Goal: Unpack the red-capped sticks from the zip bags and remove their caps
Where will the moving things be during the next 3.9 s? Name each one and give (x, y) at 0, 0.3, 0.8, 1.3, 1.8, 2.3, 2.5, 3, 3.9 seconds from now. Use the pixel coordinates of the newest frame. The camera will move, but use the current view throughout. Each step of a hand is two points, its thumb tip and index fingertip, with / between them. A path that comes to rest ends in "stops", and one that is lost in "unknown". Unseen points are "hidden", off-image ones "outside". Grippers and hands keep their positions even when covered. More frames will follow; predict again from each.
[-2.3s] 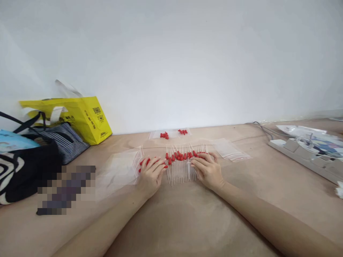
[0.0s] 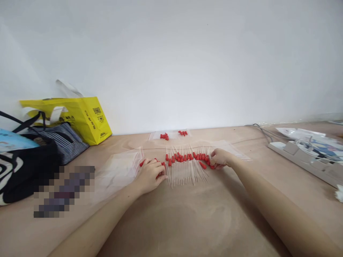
clear thin stick: (211, 157) (216, 154) (186, 163) (185, 170) (184, 174) (184, 175) (184, 175) (188, 165) (199, 171)
red cap: (213, 167) (221, 163) (176, 173) (175, 170) (177, 174) (178, 175) (177, 175) (162, 160) (159, 156)
left hand: (167, 177)/(162, 177) (168, 176)/(163, 177) (179, 178)/(178, 174) (171, 172)/(174, 170) (176, 175)/(180, 171) (172, 177)/(180, 175) (173, 177)/(179, 175) (161, 162)/(162, 160) (164, 165)/(165, 165)
right hand: (211, 167)/(210, 163) (219, 162)/(214, 157) (178, 171)/(183, 157) (186, 173)/(182, 169) (187, 174)/(182, 173) (186, 174)/(183, 175) (187, 173)/(183, 175) (190, 167)/(189, 164) (194, 162)/(194, 159)

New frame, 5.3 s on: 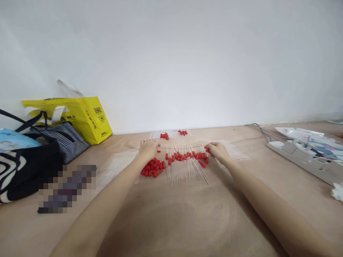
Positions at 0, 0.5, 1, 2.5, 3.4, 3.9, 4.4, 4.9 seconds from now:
clear thin stick: (209, 148) (204, 147) (194, 157) (185, 175) (192, 163) (201, 167) hidden hidden
red cap: (208, 151) (200, 148) (186, 162) (179, 175) (163, 161) (159, 160) hidden hidden
left hand: (160, 149)/(162, 149) (158, 150)/(156, 149) (158, 167)/(158, 168) (174, 176)/(181, 175) (162, 162)/(164, 159) (163, 156)/(158, 159) (168, 167)/(168, 168) (179, 177)/(179, 177)
right hand: (207, 148)/(204, 148) (202, 149)/(198, 144) (194, 160)/(188, 158) (186, 174)/(181, 175) (193, 162)/(191, 160) (197, 155)/(198, 156) (187, 160)/(191, 155) (206, 152)/(210, 149)

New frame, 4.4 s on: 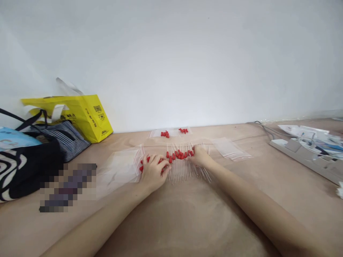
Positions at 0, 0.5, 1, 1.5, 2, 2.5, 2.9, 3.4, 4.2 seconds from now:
clear thin stick: hidden hidden (207, 150) (208, 140) (186, 154) (183, 170) (183, 173) (183, 173) (199, 164)
red cap: hidden hidden hidden (208, 152) (176, 159) (176, 171) (177, 173) (176, 173) (145, 150)
left hand: (169, 166)/(169, 166) (180, 176)/(180, 176) (204, 174)/(201, 164) (203, 175)/(202, 167) (176, 161)/(178, 157) (175, 171)/(180, 167) (173, 173)/(178, 174) (171, 173)/(176, 174) (147, 152)/(145, 153)
right hand: (187, 158)/(192, 153) (207, 150)/(211, 147) (206, 151)/(207, 147) (207, 138)/(205, 140) (185, 156)/(187, 155) (185, 171)/(179, 169) (187, 172)/(182, 173) (188, 172)/(184, 173) (195, 161)/(195, 155)

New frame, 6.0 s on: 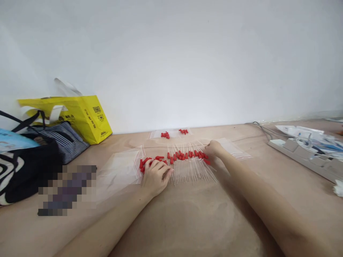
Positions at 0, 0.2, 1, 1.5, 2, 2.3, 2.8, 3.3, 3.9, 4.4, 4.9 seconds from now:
clear thin stick: hidden (202, 143) (185, 166) (186, 169) (188, 174) (188, 174) (192, 170) (201, 163) (207, 168) hidden hidden
red cap: hidden (208, 150) (175, 167) (179, 170) (183, 174) (182, 174) (171, 170) (159, 153) (135, 157) (139, 163) (139, 163)
left hand: (172, 169)/(171, 172) (173, 167)/(174, 167) (175, 168)/(176, 168) (178, 171)/(181, 168) (178, 173)/(184, 174) (178, 173)/(182, 175) (171, 172)/(175, 174) (158, 156)/(158, 154) (142, 157)/(139, 161) (139, 153)/(138, 156) (169, 168)/(170, 168)

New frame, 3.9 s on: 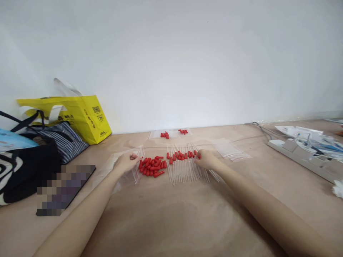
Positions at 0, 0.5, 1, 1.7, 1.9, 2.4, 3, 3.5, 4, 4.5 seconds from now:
red cap: (134, 157) (138, 163) stops
clear thin stick: hidden hidden (203, 145) (186, 167) (186, 170) (186, 174) (186, 174) (196, 159) (196, 166) hidden
red cap: hidden hidden (204, 150) (177, 169) (179, 170) (180, 174) (179, 174) (165, 161) (167, 168) hidden
left hand: (141, 157)/(138, 161) (139, 153)/(137, 156) (168, 168)/(169, 168) (177, 170)/(180, 167) (178, 171)/(183, 167) (177, 173)/(182, 172) (175, 174)/(181, 173) (166, 162)/(167, 157) (169, 168)/(168, 167) (183, 182)/(186, 173)
right hand: (197, 161)/(196, 162) (203, 151)/(204, 152) (199, 145)/(200, 147) (190, 168)/(188, 165) (186, 172)/(183, 169) (187, 174)/(185, 174) (187, 174)/(185, 174) (196, 155)/(194, 157) (189, 161)/(188, 157) (201, 153)/(203, 153)

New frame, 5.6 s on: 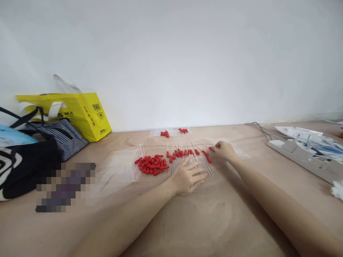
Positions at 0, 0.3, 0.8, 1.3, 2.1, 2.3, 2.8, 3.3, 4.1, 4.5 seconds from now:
clear thin stick: (206, 145) (207, 145) (188, 162) (185, 170) (185, 175) (185, 176) (183, 177) (191, 165) (198, 165) hidden
red cap: (212, 149) (213, 147) (179, 165) (177, 170) (179, 175) (179, 176) (177, 177) (171, 170) (146, 160) hidden
left hand: (202, 182)/(207, 179) (178, 186)/(185, 183) (178, 171)/(180, 164) (175, 171)/(178, 169) (175, 175)/(181, 175) (175, 176)/(181, 177) (174, 176)/(180, 178) (169, 170)/(172, 168) (154, 159)/(151, 161) (170, 175)/(171, 167)
right hand: (211, 149)/(213, 151) (210, 148)/(210, 148) (182, 165)/(185, 163) (188, 170)/(185, 166) (185, 174)/(183, 176) (185, 175)/(183, 177) (185, 176)/(182, 178) (195, 165)/(192, 164) (200, 162)/(194, 155) (205, 149)/(205, 150)

